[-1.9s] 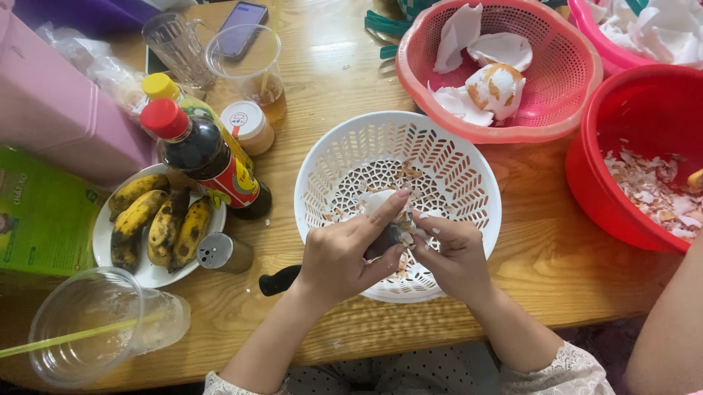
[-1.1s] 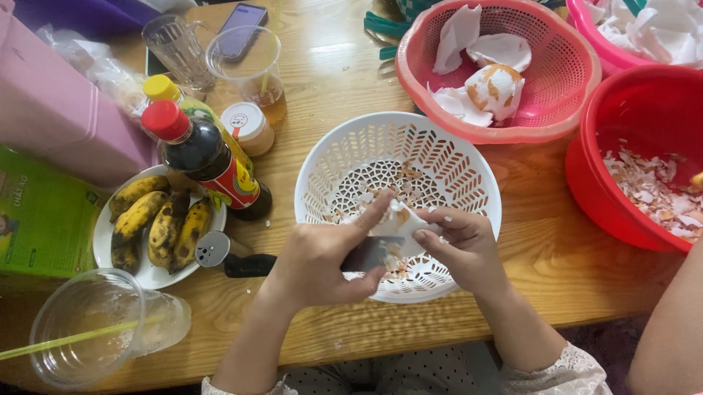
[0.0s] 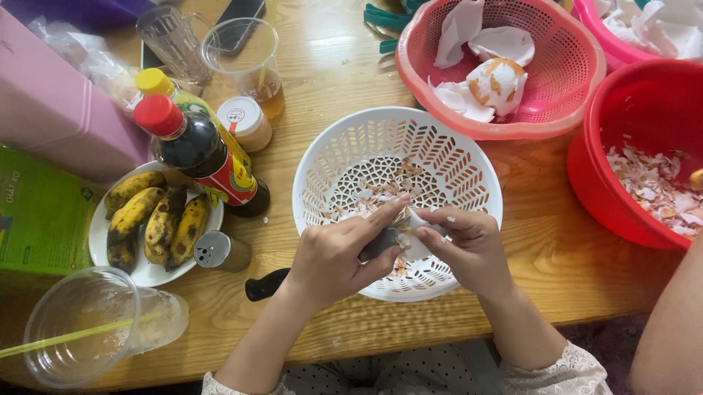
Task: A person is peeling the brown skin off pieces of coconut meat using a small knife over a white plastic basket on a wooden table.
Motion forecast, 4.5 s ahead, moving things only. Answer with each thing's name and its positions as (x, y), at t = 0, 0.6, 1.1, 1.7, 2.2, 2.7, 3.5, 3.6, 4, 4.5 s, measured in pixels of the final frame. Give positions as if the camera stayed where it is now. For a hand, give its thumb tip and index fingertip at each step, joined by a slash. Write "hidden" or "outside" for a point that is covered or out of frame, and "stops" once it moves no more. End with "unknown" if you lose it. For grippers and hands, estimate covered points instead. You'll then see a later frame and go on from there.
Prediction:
black-handled knife: (327, 261) (352, 239) (329, 255) (329, 259) (333, 258) (327, 268) (354, 260) (354, 263) (359, 261) (356, 239)
white curved piece of coconut meat: (411, 232) (405, 228) (407, 229) (412, 224) (400, 215) (398, 207) (416, 190) (414, 192) (426, 190) (425, 191)
left hand: (398, 249)/(406, 199) (380, 241)/(387, 187) (389, 248)/(396, 202) (392, 251)/(398, 198) (388, 237)/(386, 227) (375, 220)/(373, 223) (419, 250)/(391, 182) (420, 249)/(394, 185) (420, 243)/(392, 184) (389, 236)/(385, 183)
right hand: (421, 233)/(415, 216) (419, 235)/(413, 216) (416, 239)/(412, 218) (409, 234)/(409, 217) (432, 205)/(422, 193) (435, 192)/(411, 180) (437, 199)/(422, 179) (432, 204)/(414, 182) (445, 206)/(428, 179) (454, 205)/(436, 169)

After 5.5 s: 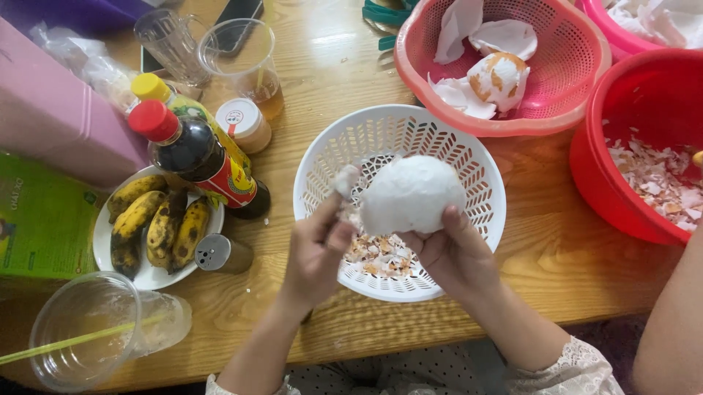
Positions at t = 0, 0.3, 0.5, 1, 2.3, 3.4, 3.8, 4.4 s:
black-handled knife: (327, 258) (343, 256) (355, 260) (354, 262) (341, 256) (348, 267) (348, 272) (339, 265)
white curved piece of coconut meat: (413, 195) (428, 176) (430, 183) (433, 187) (451, 210) (437, 223) (437, 220) (435, 207)
left hand: (351, 227)/(361, 181) (391, 253)/(368, 192) (418, 260)/(384, 193) (415, 257)/(390, 192) (397, 259)/(384, 200) (413, 279)/(407, 252) (410, 290)/(401, 249) (402, 273)/(404, 209)
right hand: (457, 198)/(427, 173) (482, 179)/(443, 162) (488, 186)/(451, 166) (489, 188)/(452, 170) (493, 158)/(424, 153) (473, 195)/(415, 191) (479, 178)/(417, 182) (490, 180)/(439, 175)

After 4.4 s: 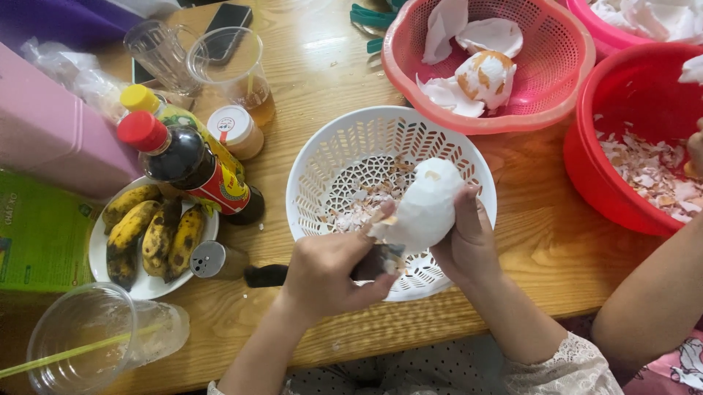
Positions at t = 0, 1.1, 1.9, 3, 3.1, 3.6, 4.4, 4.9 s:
black-handled knife: (330, 268) (327, 256) (311, 248) (298, 265) (294, 265) (280, 277) stops
white curved piece of coconut meat: (424, 206) (406, 217) (450, 138) hidden hidden hidden hidden hidden
left hand: (392, 273)/(392, 210) (371, 253)/(372, 238) (362, 236)/(360, 199) (385, 249)/(374, 214) (380, 249)/(366, 217) (370, 248)/(347, 189) (349, 250)/(322, 174) (357, 250)/(322, 179)
right hand: (476, 178)/(426, 175) (444, 161)/(391, 180) (504, 111)/(473, 117) (410, 114)/(389, 119) (378, 197)/(351, 199) (389, 199)/(377, 186) (376, 225)/(368, 205) (701, 98)/outside

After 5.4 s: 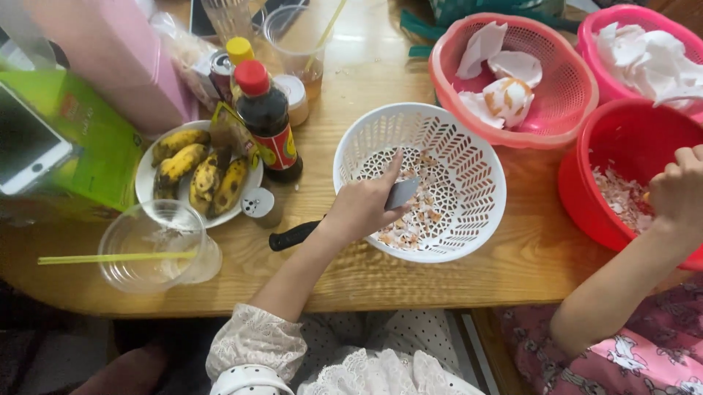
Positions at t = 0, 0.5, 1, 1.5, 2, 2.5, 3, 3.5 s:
black-handled knife: (349, 213) (358, 209) (369, 217) (413, 213) (464, 217) (444, 220) (464, 228) (488, 251)
left hand: (408, 208)/(400, 150) (413, 208)/(408, 150) (365, 146)/(428, 155) (401, 133)/(442, 126) (389, 154)/(438, 171) (387, 159)/(442, 186) (455, 229)/(459, 177) (452, 216)/(464, 157)
right hand: (662, 166)/(673, 174) (670, 161)/(671, 171) (444, 182)/(445, 161) (412, 257)/(412, 204) (466, 260)/(453, 244) (453, 253)/(442, 231) (474, 253)/(460, 231) (496, 279)/(474, 255)

